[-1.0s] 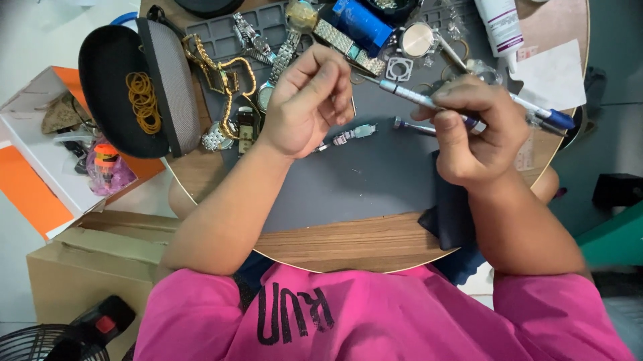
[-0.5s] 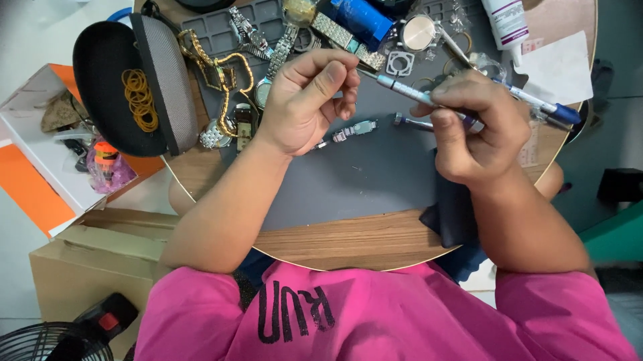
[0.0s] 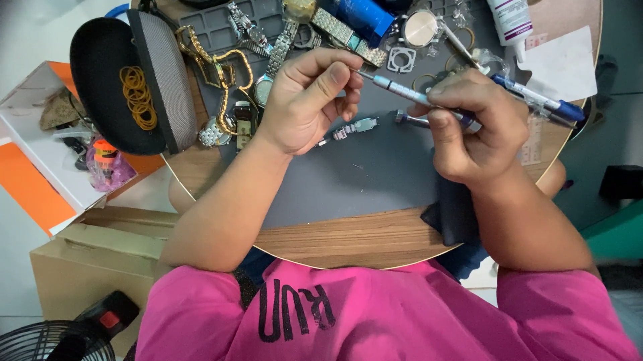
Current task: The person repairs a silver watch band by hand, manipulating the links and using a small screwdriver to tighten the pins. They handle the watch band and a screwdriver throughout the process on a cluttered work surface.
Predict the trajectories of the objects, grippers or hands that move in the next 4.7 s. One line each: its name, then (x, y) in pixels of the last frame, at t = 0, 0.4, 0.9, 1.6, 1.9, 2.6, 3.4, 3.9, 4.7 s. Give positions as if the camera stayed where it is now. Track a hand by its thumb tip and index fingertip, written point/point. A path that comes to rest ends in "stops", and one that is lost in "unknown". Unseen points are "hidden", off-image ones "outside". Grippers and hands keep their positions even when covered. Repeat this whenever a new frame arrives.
small silver screwdriver: (418, 97) (418, 96) (411, 86) (410, 89) (408, 89) (407, 92) (433, 118) (403, 143) (400, 141)
left hand: (343, 74)/(358, 65) (345, 70)/(359, 65) (341, 72)/(352, 67) (343, 79)/(351, 73) (343, 78)/(353, 73) (345, 79)/(355, 73) (351, 145)/(346, 109) (356, 136)/(357, 116) (355, 132)/(354, 131)
right hand: (434, 111)/(435, 98) (435, 108)/(435, 95) (432, 89)/(427, 98) (421, 94)/(424, 89) (420, 97)/(425, 88) (417, 97)/(421, 94) (438, 124)/(448, 112) (396, 143)/(420, 147) (392, 136)/(424, 148)

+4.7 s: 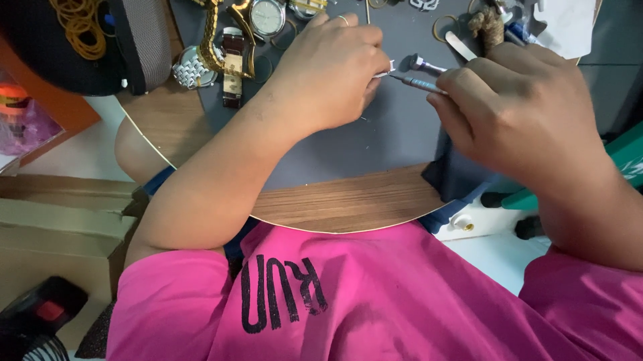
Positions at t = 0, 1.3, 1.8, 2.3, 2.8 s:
small silver screwdriver: (440, 90) (436, 87) (432, 78) (414, 76) (415, 85)
left hand: (374, 80)/(372, 80) (375, 80)/(370, 82) (365, 71)/(369, 82) (368, 69)/(364, 93) (379, 76)/(360, 98)
right hand: (433, 83)/(466, 98) (431, 85)/(466, 94) (444, 71)/(469, 86) (417, 79)/(478, 93) (418, 92)/(451, 82)

